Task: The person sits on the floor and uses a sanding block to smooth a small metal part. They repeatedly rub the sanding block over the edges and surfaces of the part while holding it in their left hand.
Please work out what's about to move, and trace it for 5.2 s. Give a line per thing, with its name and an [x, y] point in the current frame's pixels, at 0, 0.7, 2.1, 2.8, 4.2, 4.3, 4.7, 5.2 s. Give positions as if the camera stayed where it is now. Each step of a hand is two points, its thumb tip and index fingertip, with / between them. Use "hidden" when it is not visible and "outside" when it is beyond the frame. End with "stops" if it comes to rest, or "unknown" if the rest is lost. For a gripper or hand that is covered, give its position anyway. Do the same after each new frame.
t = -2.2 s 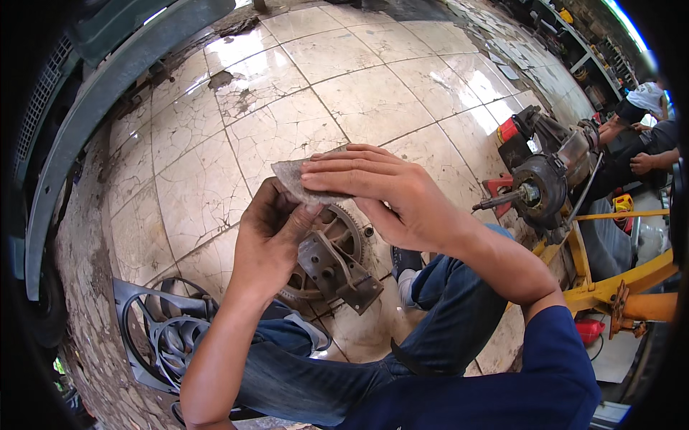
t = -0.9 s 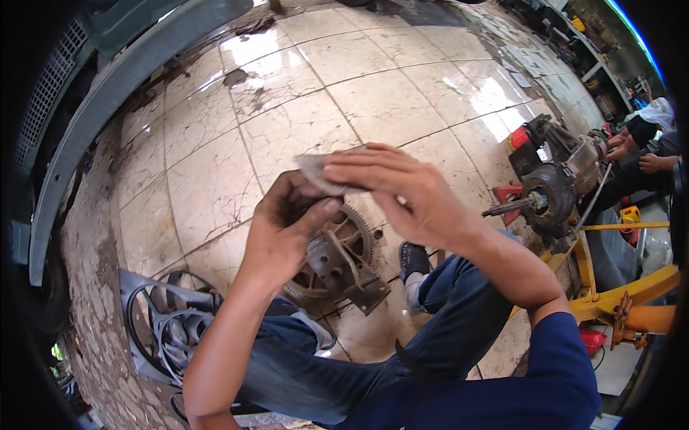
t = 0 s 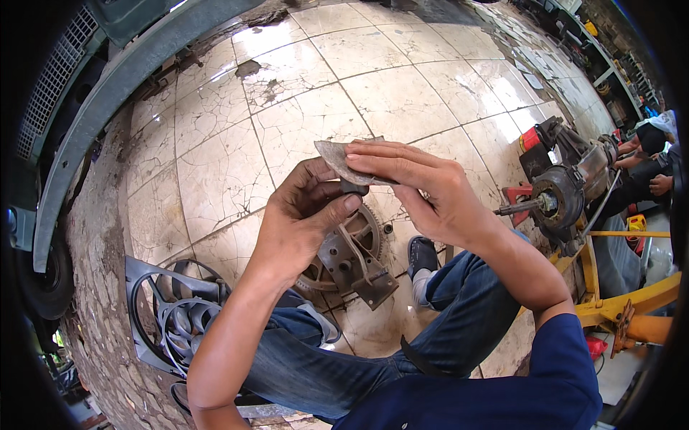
folded red and grey sandpaper: [353, 161] [354, 164] [352, 156] [357, 163] [379, 125] [377, 124] [362, 155] [347, 159]
small dark cylindrical bushing: [353, 186] hidden [343, 178] hidden [365, 177] [365, 177] hidden hidden
left hand: [357, 197]/[348, 167] [353, 190]/[345, 167] [338, 175]/[340, 169] [344, 187]/[345, 179] [362, 194]/[354, 161] [361, 195]/[353, 160] [345, 186]/[343, 164] [344, 184]/[341, 161]
right hand: [393, 183]/[353, 160] [395, 181]/[355, 163] [396, 175]/[355, 152] [391, 189]/[349, 170] [410, 144]/[380, 124] [410, 145]/[380, 124] [399, 180]/[355, 163] [390, 188]/[342, 170]

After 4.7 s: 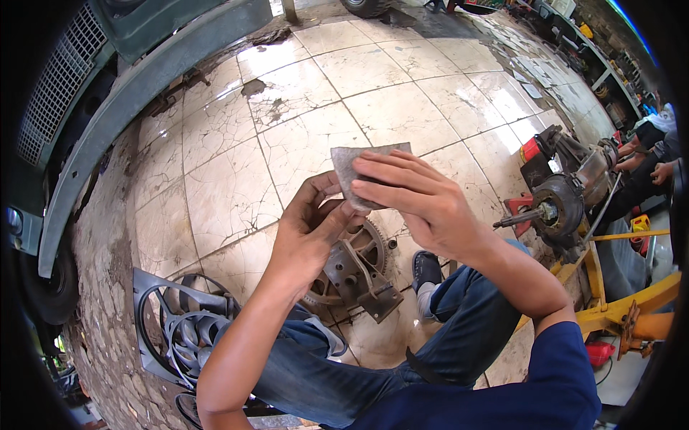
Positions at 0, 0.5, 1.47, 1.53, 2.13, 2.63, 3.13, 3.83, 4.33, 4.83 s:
folded red and grey sandpaper: [364, 173] [351, 177] [372, 167] [363, 175] [341, 229] [352, 225] [349, 241] [350, 231] [349, 241] [357, 234]
small dark cylindrical bushing: hidden hidden [349, 235] [344, 242] [354, 241] [368, 247] [356, 258] hidden hidden [361, 252]
left hand: [349, 202]/[347, 182] [348, 200]/[345, 179] [355, 254]/[322, 220] [354, 256]/[323, 227] [369, 255]/[335, 236] [379, 259]/[351, 245] [367, 259]/[349, 247] [383, 261]/[371, 249] [372, 256]/[364, 248] [379, 255]/[370, 249]
right hand: [399, 195]/[357, 181] [391, 203]/[346, 187] [403, 185]/[375, 168] [400, 188]/[371, 171] [369, 252]/[340, 225] [372, 250]/[351, 224] [369, 258]/[350, 235] [369, 256]/[349, 232] [369, 255]/[351, 234] [374, 246]/[360, 231]

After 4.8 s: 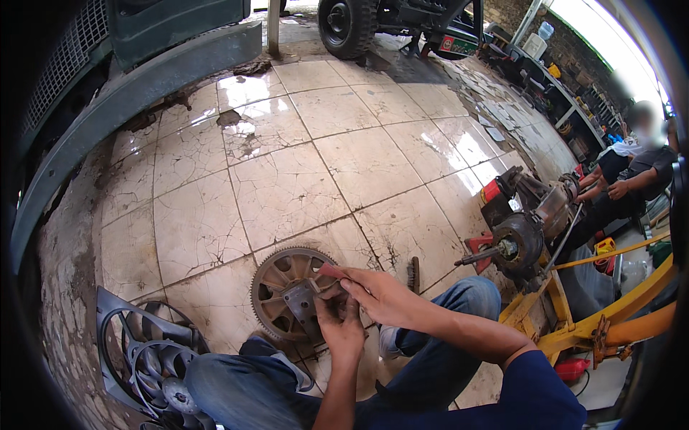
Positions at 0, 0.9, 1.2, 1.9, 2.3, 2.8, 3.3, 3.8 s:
folded red and grey sandpaper: [329, 272] [341, 277] [343, 276] [350, 265] [348, 269] [343, 280] [345, 270] [328, 276]
small dark cylindrical bushing: [331, 289] [324, 279] [336, 285] [346, 301] [343, 300] [339, 299] [342, 279] hidden
left hand: [348, 293]/[339, 287] [322, 287]/[313, 274] [332, 288]/[325, 272] [351, 296]/[331, 288] [348, 296]/[327, 292] [342, 295]/[323, 290] [345, 290]/[328, 271] [338, 292]/[318, 278]
right hand: [346, 284]/[331, 270] [353, 284]/[347, 276] [356, 286]/[344, 272] [366, 279]/[348, 256] [364, 285]/[345, 260] [360, 294]/[344, 275] [362, 285]/[348, 264] [350, 297]/[335, 273]

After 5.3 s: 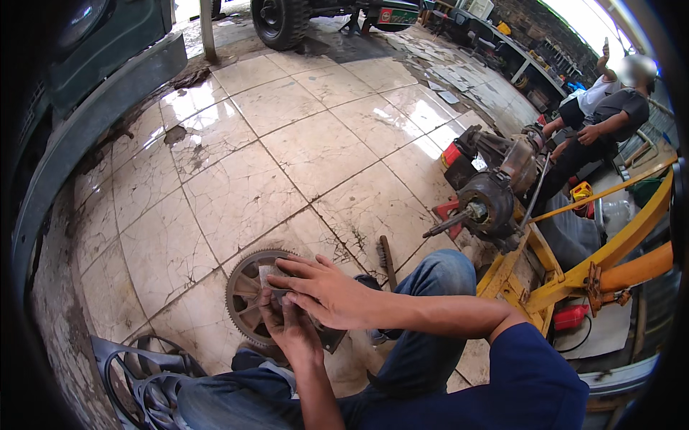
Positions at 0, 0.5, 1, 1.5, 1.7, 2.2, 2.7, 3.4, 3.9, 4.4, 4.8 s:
folded red and grey sandpaper: [271, 277] [278, 281] [283, 275] [279, 280] [281, 280] [281, 279] [296, 278] [311, 280] [313, 288] [304, 285] [288, 285]
small dark cylindrical bushing: [279, 298] [282, 296] [288, 288] [281, 291] [280, 286] [290, 291] [294, 282] [298, 284] [290, 288] [303, 296] hidden
left hand: [288, 297]/[270, 283] [285, 298]/[272, 286] [287, 296]/[276, 282] [286, 297]/[272, 279] [279, 295]/[271, 278] [275, 294]/[283, 280] [306, 289]/[281, 278] [303, 287]/[284, 277] [303, 293]/[283, 281] [293, 295]/[290, 280] [283, 298]/[286, 278]
right hand: [291, 297]/[273, 274] [300, 297]/[280, 278] [304, 295]/[285, 273] [305, 297]/[284, 277] [306, 296]/[284, 277] [306, 295]/[280, 278] [302, 281]/[287, 271] [306, 277]/[302, 268] [306, 283]/[303, 271] [303, 286]/[298, 276] [301, 295]/[298, 286]

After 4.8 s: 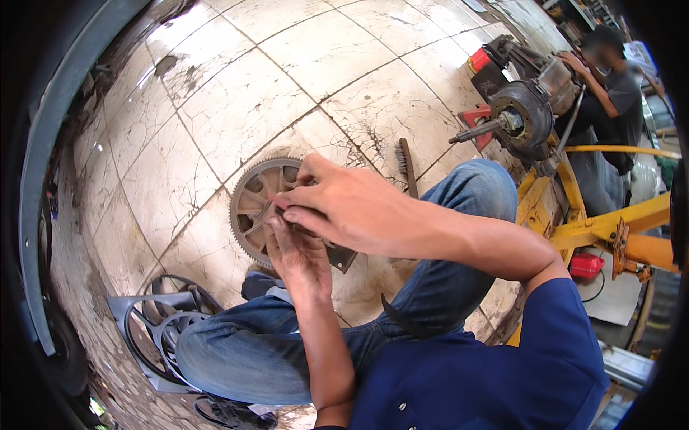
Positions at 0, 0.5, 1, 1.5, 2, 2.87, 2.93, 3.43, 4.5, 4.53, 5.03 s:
folded red and grey sandpaper: [280, 201] [283, 191] [282, 202] [306, 174] [318, 166] [279, 196] [279, 192] [275, 198] [274, 207] [273, 207] [271, 196]
small dark cylindrical bushing: hidden hidden hidden [317, 207] [311, 196] [304, 210] [303, 209] [292, 219] hidden hidden [295, 223]
left hand: [278, 217]/[283, 191] [282, 225]/[283, 191] [285, 217]/[291, 197] [296, 216]/[305, 193] [305, 211]/[295, 180] [310, 216]/[292, 194] [307, 214]/[297, 196] [293, 216]/[286, 202] [292, 220]/[270, 205] [292, 221]/[270, 206] [296, 212]/[289, 204]
right hand: [296, 213]/[295, 201] [297, 215]/[292, 197] [297, 215]/[296, 199] [312, 185]/[307, 167] [312, 162]/[310, 147] [312, 207]/[293, 189] [309, 212]/[291, 192] [303, 221]/[283, 199] [296, 233]/[276, 212] [293, 240]/[272, 219] [299, 224]/[279, 204]

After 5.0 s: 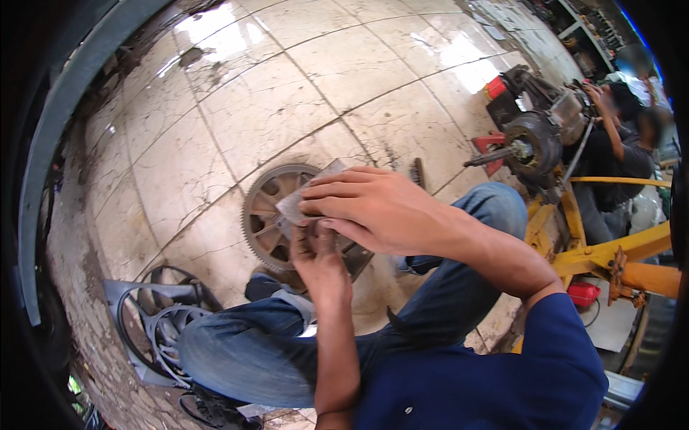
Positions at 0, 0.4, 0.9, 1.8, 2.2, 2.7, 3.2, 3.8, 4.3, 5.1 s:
folded red and grey sandpaper: [305, 197] [313, 186] [311, 189] [315, 188] [319, 186] [315, 188] [313, 191] [308, 193] [302, 207] [305, 203]
small dark cylindrical bushing: [319, 227] [327, 212] [330, 206] [334, 206] [337, 203] [334, 206] [331, 213] [330, 214] [319, 230] [319, 228]
left hand: [322, 217]/[315, 208] [331, 219]/[318, 205] [332, 219]/[321, 207] [332, 219]/[325, 205] [338, 219]/[326, 202] [328, 222]/[326, 205] [328, 224]/[320, 202] [331, 221]/[320, 203] [321, 228]/[299, 213] [330, 220]/[309, 211]
right hand: [330, 226]/[311, 205] [338, 216]/[320, 200] [342, 203]/[322, 189] [346, 200]/[324, 186] [346, 199]/[325, 183] [342, 202]/[322, 185] [347, 208]/[324, 188] [340, 210]/[321, 194] [333, 229]/[310, 211] [328, 222]/[311, 204]

